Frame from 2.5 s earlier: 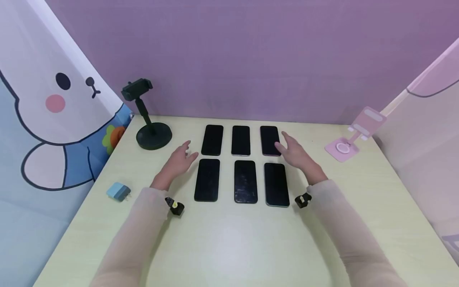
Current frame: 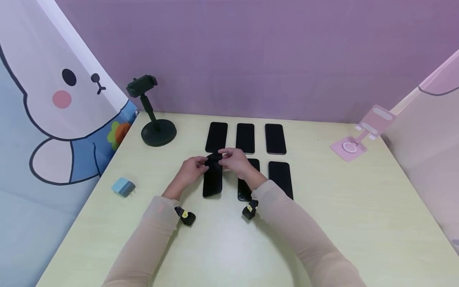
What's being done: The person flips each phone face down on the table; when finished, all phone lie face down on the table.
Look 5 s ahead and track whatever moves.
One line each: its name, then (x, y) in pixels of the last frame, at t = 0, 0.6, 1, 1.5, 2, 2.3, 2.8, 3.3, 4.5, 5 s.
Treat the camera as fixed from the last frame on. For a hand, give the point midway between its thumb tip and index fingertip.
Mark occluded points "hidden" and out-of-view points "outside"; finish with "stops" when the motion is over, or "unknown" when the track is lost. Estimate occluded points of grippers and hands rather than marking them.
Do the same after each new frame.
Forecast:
left hand: (206, 163) (212, 157) (213, 153) (212, 153) (207, 151) (205, 154) (202, 160) (202, 161) (240, 164) (241, 165)
right hand: (217, 158) (216, 154) (216, 152) (215, 153) (212, 159) (213, 161) (215, 162) (215, 163) (253, 166) (254, 165)

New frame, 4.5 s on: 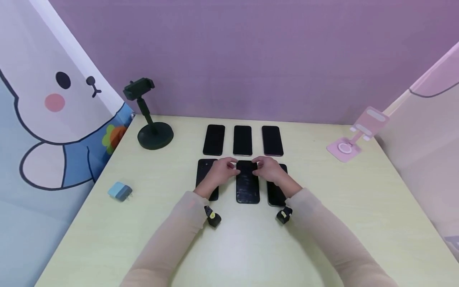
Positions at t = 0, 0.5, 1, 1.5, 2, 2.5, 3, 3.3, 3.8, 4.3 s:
left hand: (238, 166) (239, 167) (239, 166) (239, 165) (241, 164) (241, 161) (241, 158) (242, 157) (237, 155) (234, 157)
right hand: (251, 167) (252, 167) (252, 164) (251, 160) (247, 157) (245, 156) (245, 157) (245, 157) (241, 164) (242, 165)

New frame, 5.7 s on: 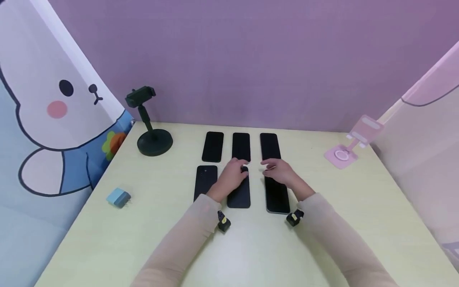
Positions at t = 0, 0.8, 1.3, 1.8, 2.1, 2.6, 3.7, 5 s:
left hand: (247, 168) (268, 175) (268, 174) (268, 174) (268, 174) (268, 173) (275, 166) (267, 169)
right hand: (261, 169) (283, 178) (282, 177) (282, 176) (282, 174) (282, 170) (280, 165) (273, 173)

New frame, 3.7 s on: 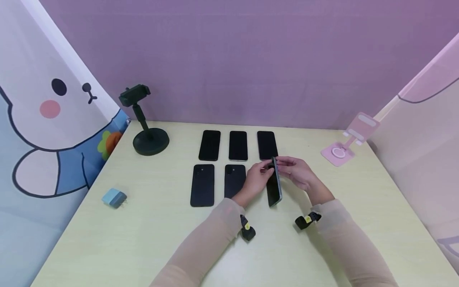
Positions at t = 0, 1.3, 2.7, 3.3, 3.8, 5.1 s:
left hand: (272, 165) (264, 167) (263, 173) (263, 150) stops
right hand: (277, 163) (271, 172) (276, 174) (277, 152) stops

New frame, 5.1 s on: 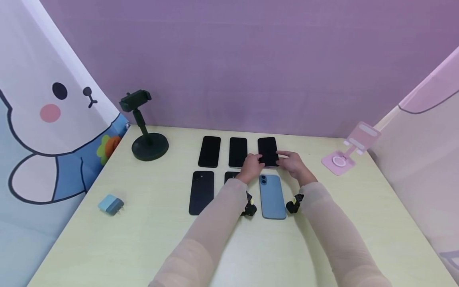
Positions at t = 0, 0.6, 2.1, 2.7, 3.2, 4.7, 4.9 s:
left hand: (262, 159) (262, 159) (270, 152) (266, 151) (264, 153) (259, 162) (258, 160)

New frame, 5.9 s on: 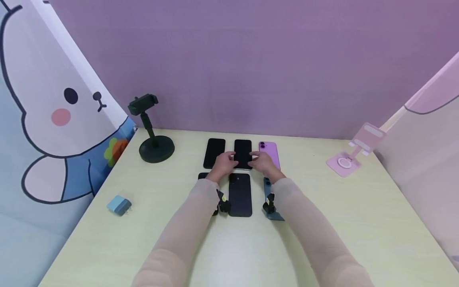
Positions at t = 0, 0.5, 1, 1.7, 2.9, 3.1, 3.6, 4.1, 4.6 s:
left hand: (236, 157) (235, 159) (235, 159) (239, 157) (244, 151) (243, 151) (241, 149) (238, 149) (234, 155)

